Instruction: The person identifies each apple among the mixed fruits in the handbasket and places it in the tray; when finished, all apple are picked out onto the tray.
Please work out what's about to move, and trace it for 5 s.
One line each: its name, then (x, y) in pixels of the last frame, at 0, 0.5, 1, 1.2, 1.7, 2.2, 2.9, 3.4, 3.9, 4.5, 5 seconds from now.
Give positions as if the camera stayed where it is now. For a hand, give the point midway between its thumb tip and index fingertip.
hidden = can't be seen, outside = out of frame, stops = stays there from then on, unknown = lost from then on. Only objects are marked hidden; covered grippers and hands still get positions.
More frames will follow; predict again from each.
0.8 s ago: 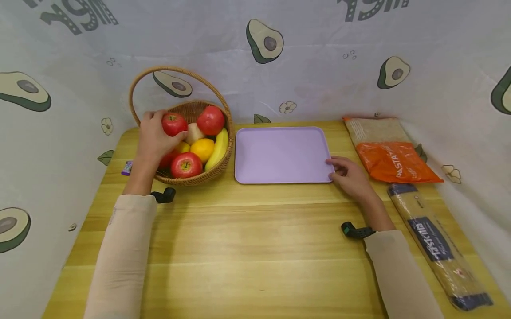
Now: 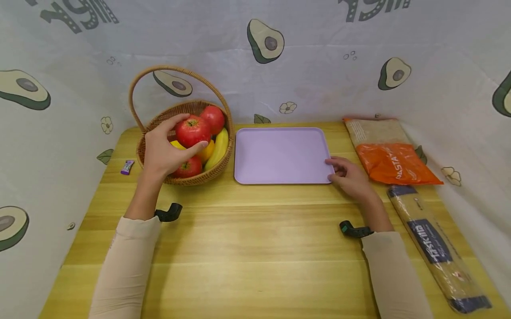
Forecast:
red apple: (193, 132) (232, 140) (262, 142) (266, 142) (263, 137) stops
left hand: (205, 128) (242, 137) (275, 140) (278, 138) (276, 133) (276, 132) (280, 149) (268, 146) (221, 112) (221, 112) (219, 108)

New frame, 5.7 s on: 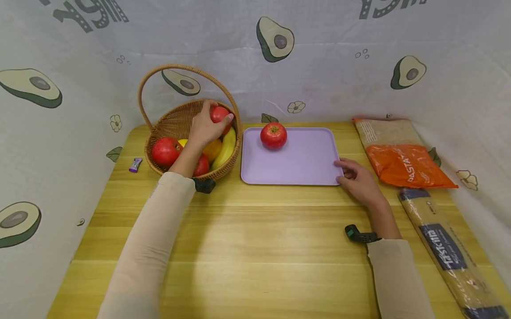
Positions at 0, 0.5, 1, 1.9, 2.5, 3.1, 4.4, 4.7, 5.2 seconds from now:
red apple: (220, 117) (222, 121) (218, 126) (249, 143) (296, 133) (311, 135) (306, 137) stops
left hand: (232, 109) (232, 113) (229, 121) (263, 139) (311, 129) (322, 131) (307, 154) (261, 146) (193, 137)

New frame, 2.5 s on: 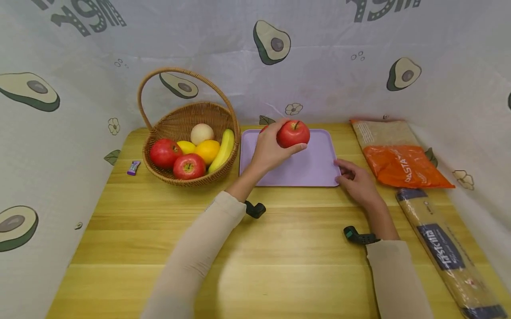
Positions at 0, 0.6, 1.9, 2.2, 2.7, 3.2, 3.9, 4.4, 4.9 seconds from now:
red apple: (294, 135) (308, 137) (304, 138) stops
left hand: (309, 130) (319, 132) (304, 155) (259, 148) (191, 139) (179, 142) (177, 148) stops

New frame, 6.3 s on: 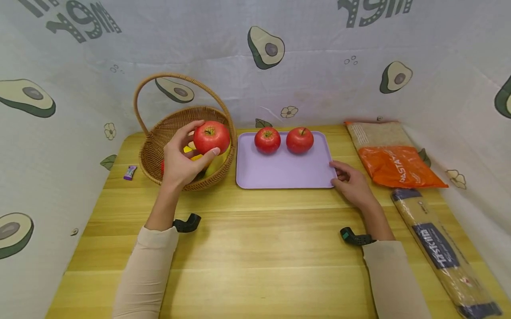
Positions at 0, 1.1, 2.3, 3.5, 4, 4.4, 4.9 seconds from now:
red apple: (212, 139) (274, 155) (268, 163) stops
red apple: (164, 167) (164, 167) (164, 167) (164, 167) (181, 164) stops
left hand: (218, 135) (284, 151) (276, 163) (204, 154) (197, 159) (196, 162) (196, 166)

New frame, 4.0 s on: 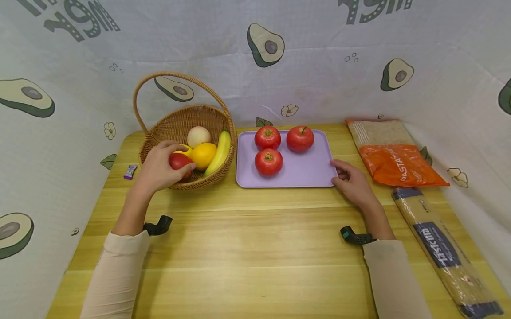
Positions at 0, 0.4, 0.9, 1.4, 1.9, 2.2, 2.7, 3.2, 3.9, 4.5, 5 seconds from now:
red apple: (180, 164) (181, 164) (182, 165) (183, 167) (188, 162) (191, 157) (198, 147) (223, 147) (286, 155) (306, 159) (307, 161)
left hand: (197, 158) (196, 161) (196, 165) (193, 167) (201, 163) (203, 157) (211, 144) (239, 145) (298, 153) (316, 157) (316, 159)

